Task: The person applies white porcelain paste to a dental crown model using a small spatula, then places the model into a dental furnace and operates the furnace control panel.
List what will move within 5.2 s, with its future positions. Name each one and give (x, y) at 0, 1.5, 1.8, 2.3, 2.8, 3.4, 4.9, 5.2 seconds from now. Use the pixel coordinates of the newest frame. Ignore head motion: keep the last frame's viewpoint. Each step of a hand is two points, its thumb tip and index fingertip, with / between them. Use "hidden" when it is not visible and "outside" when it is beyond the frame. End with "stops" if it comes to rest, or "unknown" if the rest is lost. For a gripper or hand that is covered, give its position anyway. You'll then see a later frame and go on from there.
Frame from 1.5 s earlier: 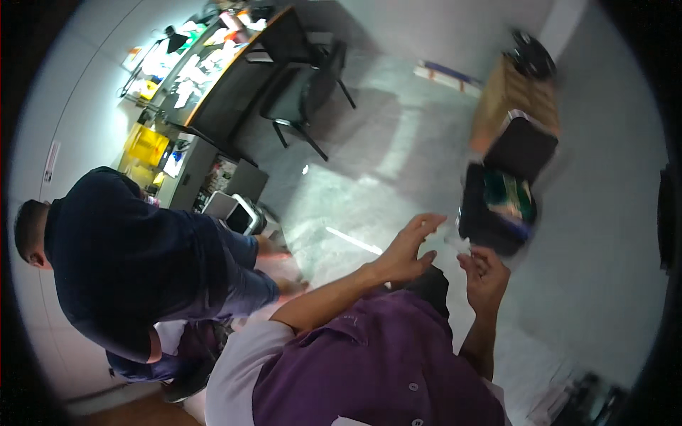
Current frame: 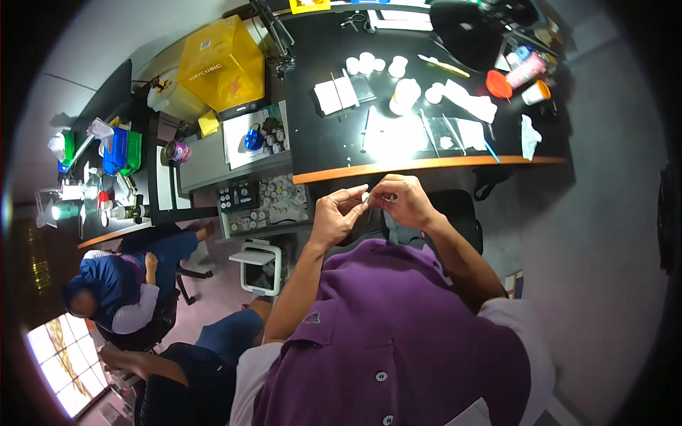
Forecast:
firing paste syringe with blue label: (378, 198) (430, 164) (416, 161) (417, 162) (418, 163) (419, 159) (400, 156) (400, 156)
metal tweezers: (429, 133) (429, 133) (429, 133) (429, 133) (429, 133) (429, 133) (428, 152) (424, 160)
left hand: (365, 206)/(365, 187) (390, 156)/(382, 149) (389, 158)/(385, 149) (389, 160)/(388, 150) (390, 160)/(388, 151) (386, 158)/(383, 150) (434, 166)/(434, 165) (430, 175)/(430, 175)
right hand: (374, 201)/(374, 198) (434, 168)/(433, 161) (421, 166)/(423, 161) (420, 167)/(424, 166) (420, 167)/(423, 166) (420, 163)/(422, 158) (435, 180)/(440, 183) (434, 177)/(430, 167)

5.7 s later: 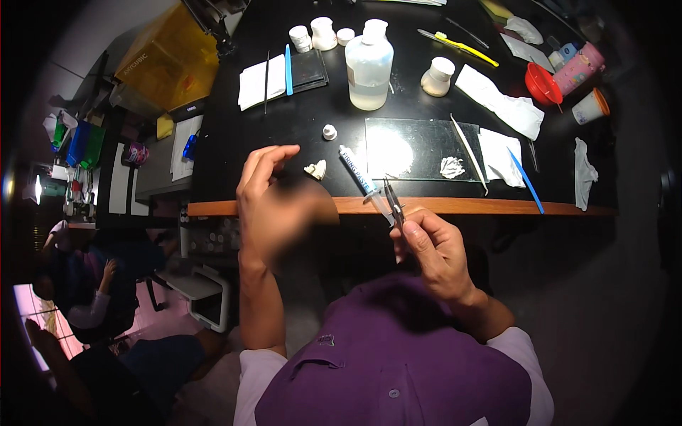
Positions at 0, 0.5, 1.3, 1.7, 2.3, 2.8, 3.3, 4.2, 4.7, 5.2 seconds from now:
small cream honeycomb stand with dental crown model: (315, 169) (317, 181) (364, 223) (362, 222) (364, 221) (374, 221) (381, 219) (367, 187) (350, 177) (347, 177)
metal tweezers: (396, 210) (398, 215) (387, 225) (386, 225) (389, 223) (399, 221) (403, 218) (545, 170) (550, 178) (546, 172)
left hand: (313, 189)/(300, 157) (331, 191)/(317, 148) (378, 236)/(362, 170) (377, 238)/(359, 168) (377, 236)/(355, 171) (382, 233)/(362, 171) (386, 232)/(369, 171) (371, 203)/(346, 143) (354, 191)/(321, 137) (357, 192)/(328, 139)
right hand: (405, 226)/(392, 238) (407, 233)/(401, 236) (394, 234)/(395, 231) (394, 235)/(395, 229) (399, 231)/(398, 219) (405, 227)/(411, 219) (407, 226)/(416, 218) (547, 180)/(550, 179) (531, 160)/(535, 157) (477, 155)/(483, 155)

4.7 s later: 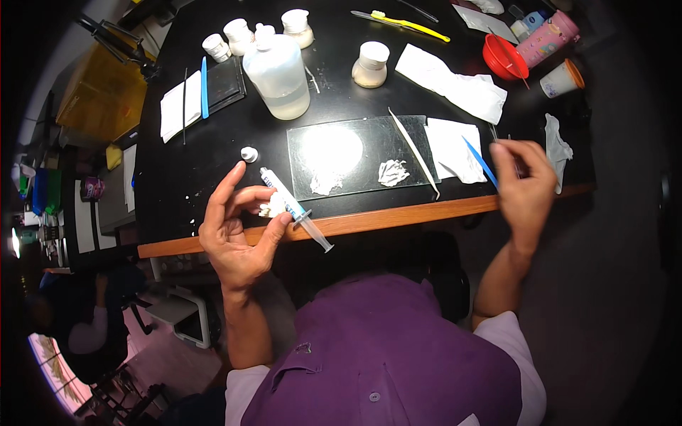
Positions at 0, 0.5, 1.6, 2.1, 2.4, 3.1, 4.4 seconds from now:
small cream honeycomb stand with dental crown model: (273, 206) (274, 207) (277, 209) (278, 209) (287, 207) (295, 200) (295, 200)
thin white spatula: (415, 151) (419, 143) (367, 225) (366, 223) (373, 220) (338, 244) (335, 243)
left hand: (285, 215)/(240, 163) (289, 215)/(247, 164) (294, 223)/(250, 169) (295, 223)/(254, 169) (302, 223)/(257, 163) (307, 215)/(269, 163) (307, 216)/(268, 161)
right hand: (494, 150)/(500, 145) (427, 151)/(434, 152) (370, 232)/(360, 217) (368, 230)/(358, 214) (371, 223)/(364, 210) (339, 246)/(332, 240) (338, 245)/(327, 237)

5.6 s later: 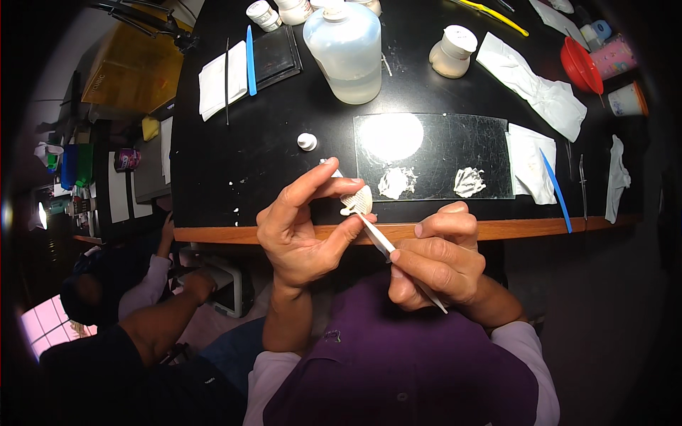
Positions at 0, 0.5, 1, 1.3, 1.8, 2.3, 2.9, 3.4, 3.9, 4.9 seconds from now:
thin white spatula: (401, 260) (401, 259) (437, 236) (430, 233) (413, 253) (397, 259) stops
right hand: (401, 257)/(393, 257) (400, 257)/(392, 255) (433, 233)/(429, 221) (429, 231)/(422, 219) (411, 254)/(408, 249) (395, 257)/(390, 255) stops

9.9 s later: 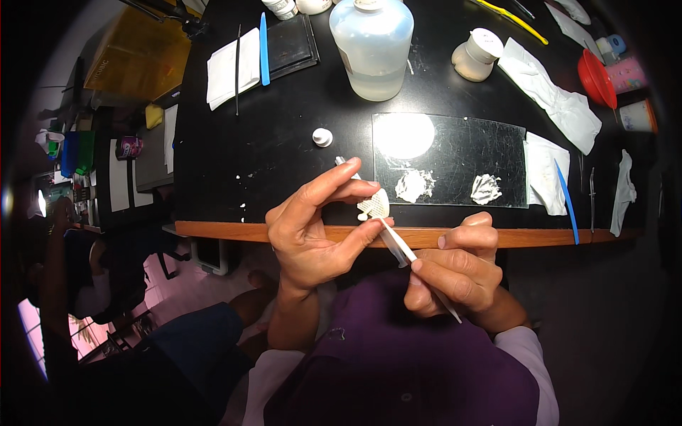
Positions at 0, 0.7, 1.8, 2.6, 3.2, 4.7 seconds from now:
small cream honeycomb stand with dental crown model: (374, 207) (374, 207) hidden (373, 200) (377, 205) (160, 278)
thin white spatula: (420, 268) (415, 269) (414, 267) (514, 230) (510, 237) hidden
right hand: (417, 266)/(412, 265) (409, 270)/(408, 268) (413, 263)/(406, 262) (504, 222)/(509, 217) (502, 226)/(506, 221) (190, 237)/(222, 232)

